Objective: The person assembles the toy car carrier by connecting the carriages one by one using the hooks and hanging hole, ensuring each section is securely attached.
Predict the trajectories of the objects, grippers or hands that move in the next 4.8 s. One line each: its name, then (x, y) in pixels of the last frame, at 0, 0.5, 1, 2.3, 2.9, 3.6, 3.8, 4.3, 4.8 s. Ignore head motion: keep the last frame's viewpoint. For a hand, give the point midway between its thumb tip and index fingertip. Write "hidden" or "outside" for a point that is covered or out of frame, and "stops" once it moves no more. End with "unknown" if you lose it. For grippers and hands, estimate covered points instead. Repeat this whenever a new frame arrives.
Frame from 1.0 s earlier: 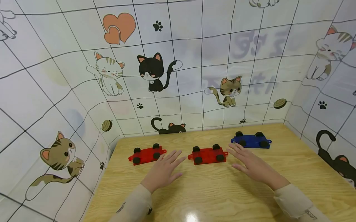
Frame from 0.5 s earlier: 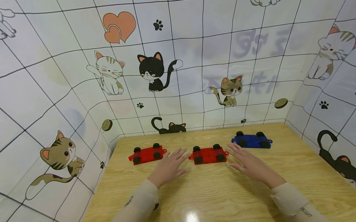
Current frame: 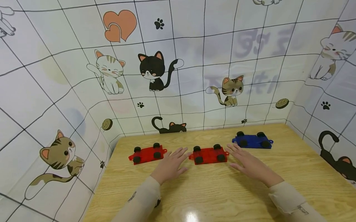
left hand: (192, 161) (194, 158) (197, 156) (200, 153) (201, 154) (211, 154) (213, 154) stops
right hand: (229, 156) (226, 155) (226, 154) (223, 151) stops

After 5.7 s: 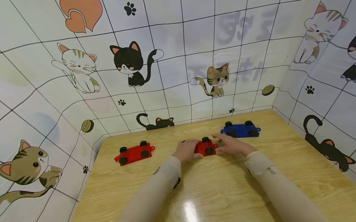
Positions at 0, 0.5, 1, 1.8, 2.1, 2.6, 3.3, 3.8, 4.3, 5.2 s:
right hand: (216, 143) (226, 134) (236, 131) stops

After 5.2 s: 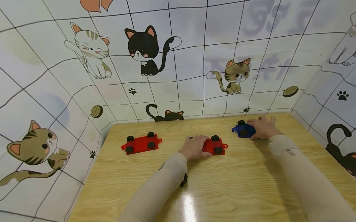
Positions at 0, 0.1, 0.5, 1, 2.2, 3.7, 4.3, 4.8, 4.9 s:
blue toy carriage with black wheels: (253, 130) (253, 130) (253, 130) (253, 131) (254, 132) (256, 136) (255, 138) (253, 139) (252, 139)
right hand: (251, 131) (251, 130) (251, 131) (251, 131) (253, 132) (254, 136) (253, 138) (251, 139) (250, 139)

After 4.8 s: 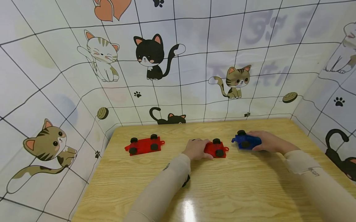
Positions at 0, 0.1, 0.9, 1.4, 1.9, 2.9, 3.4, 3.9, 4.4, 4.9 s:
blue toy carriage with black wheels: (253, 142) (252, 142) (249, 143) (250, 144) (250, 147) (247, 147) (246, 147) stops
right hand: (252, 142) (250, 142) (248, 144) (248, 145) (248, 147) (245, 148) (244, 148) stops

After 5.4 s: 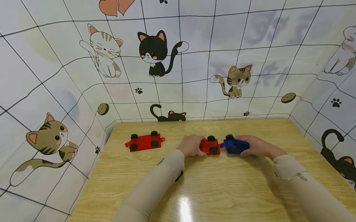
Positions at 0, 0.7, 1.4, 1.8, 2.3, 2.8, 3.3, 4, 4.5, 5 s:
red toy carriage with black wheels: (203, 146) (202, 145) (201, 147) (202, 146) (206, 146) (208, 145) stops
blue toy carriage with black wheels: (242, 146) (240, 147) (240, 148) (241, 147) (244, 147) (246, 145) (248, 144) stops
left hand: (209, 147) (208, 147) (207, 148) (208, 147) (211, 147) (213, 146) (215, 144) (212, 144) stops

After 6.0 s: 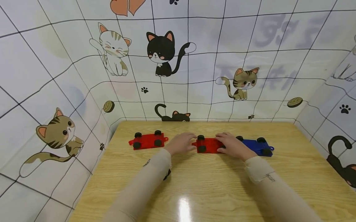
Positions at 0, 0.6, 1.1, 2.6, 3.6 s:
left hand: (199, 143) (172, 137) (155, 138) (155, 140) (153, 142)

